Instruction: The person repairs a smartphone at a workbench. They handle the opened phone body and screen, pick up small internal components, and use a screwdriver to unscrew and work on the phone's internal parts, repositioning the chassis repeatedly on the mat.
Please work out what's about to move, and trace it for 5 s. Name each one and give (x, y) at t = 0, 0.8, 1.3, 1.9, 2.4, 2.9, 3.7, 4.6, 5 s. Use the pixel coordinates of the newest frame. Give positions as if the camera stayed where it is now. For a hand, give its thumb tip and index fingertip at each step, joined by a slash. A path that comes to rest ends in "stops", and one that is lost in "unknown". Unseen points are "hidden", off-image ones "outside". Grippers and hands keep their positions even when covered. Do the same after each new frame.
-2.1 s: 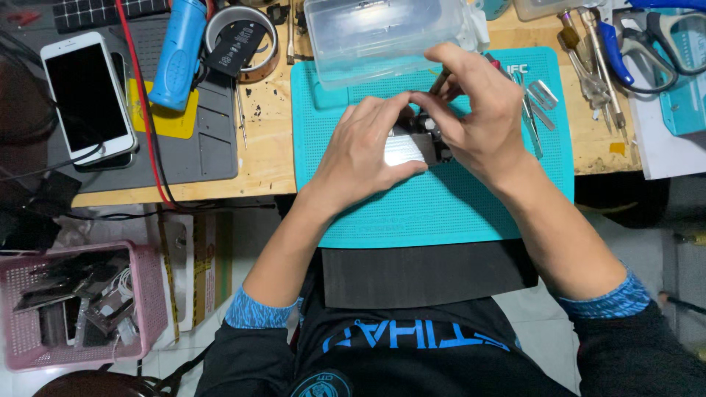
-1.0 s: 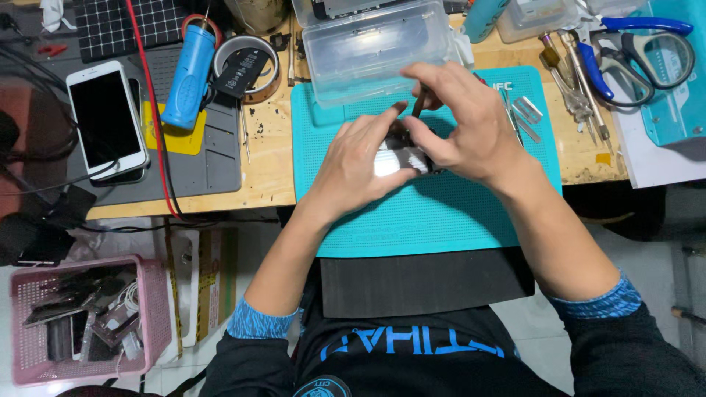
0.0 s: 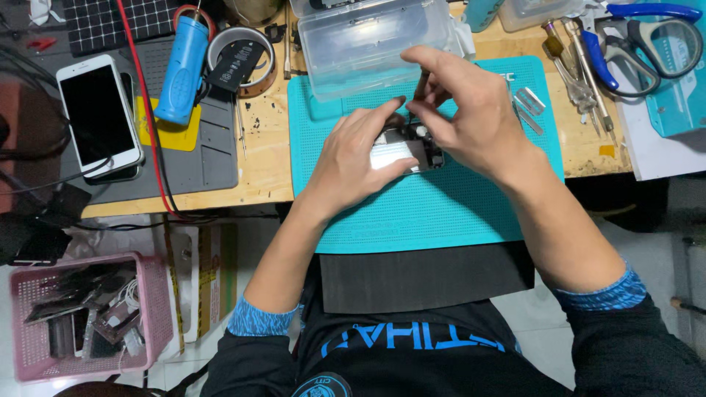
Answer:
brown precision screwdriver: (421, 86) (423, 91) (426, 89) (462, 31) (430, 15) (469, 87) (453, 96) (423, 107) (421, 114)
left hand: (413, 165)/(400, 98) (411, 161)/(397, 96) (413, 161)/(398, 96) (394, 133)/(387, 97) (400, 140)/(392, 109) (414, 162)/(401, 117) (412, 168)/(402, 124) (405, 164)/(399, 118) (404, 162)/(398, 117)
right hand: (414, 107)/(406, 56) (415, 110)/(416, 55) (417, 108)/(418, 54) (452, 50)/(454, 22) outside (453, 88)/(464, 72) (441, 113)/(463, 70) (408, 119)/(415, 88) (414, 130)/(411, 89)

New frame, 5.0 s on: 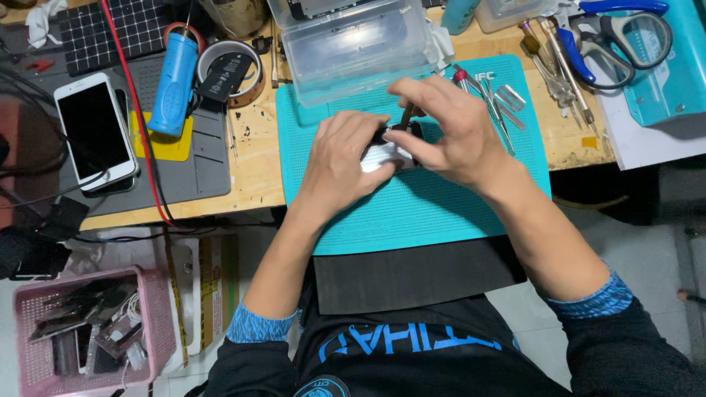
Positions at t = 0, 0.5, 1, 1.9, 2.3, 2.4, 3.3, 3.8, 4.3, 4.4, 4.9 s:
brown precision screwdriver: (407, 115) (412, 110) (415, 106) (411, 111) (412, 110) (409, 113) (415, 109) (420, 105) (451, 26) (424, 16) (430, 21)
left hand: (395, 163)/(386, 119) (397, 164)/(387, 122) (398, 165)/(387, 123) (399, 165)/(388, 123) (400, 165)/(388, 124) (400, 165)/(387, 124) (406, 179)/(392, 125) (381, 180)/(363, 112) (375, 166)/(357, 113) (376, 167)/(359, 115) (396, 176)/(383, 113)
right hand: (402, 131)/(396, 91) (408, 127)/(400, 84) (406, 123)/(399, 77) (406, 129)/(397, 78) (405, 129)/(396, 77) (405, 129)/(395, 79) (409, 127)/(400, 72) (411, 130)/(409, 71) (441, 47)/(441, 23) (434, 2)/(422, 5) outside/(431, 1)

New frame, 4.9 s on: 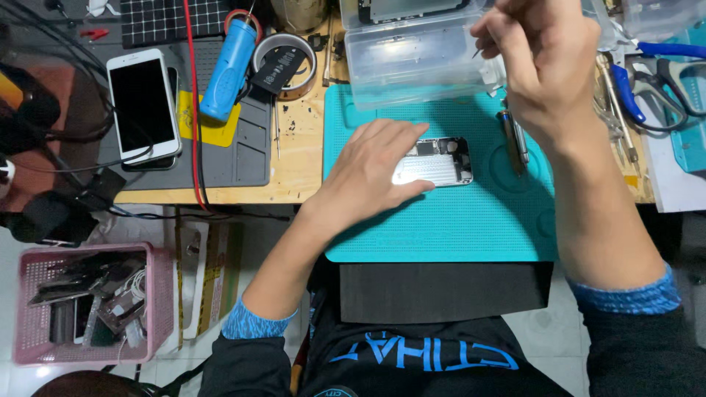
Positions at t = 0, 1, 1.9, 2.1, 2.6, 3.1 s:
brown precision screwdriver: (489, 40) (500, 134) (496, 144) (491, 146) (477, 145) (465, 140)
left hand: (427, 188)/(424, 124) (449, 188)/(448, 119) (451, 189)/(451, 120) (450, 189)/(451, 120) (447, 188)/(451, 123) (444, 185)/(447, 123)
right hand: (501, 20)/(493, 20) (485, 142)/(518, 99) (480, 154)/(509, 112) (477, 154)/(504, 111) (458, 152)/(479, 114) (462, 151)/(464, 112)

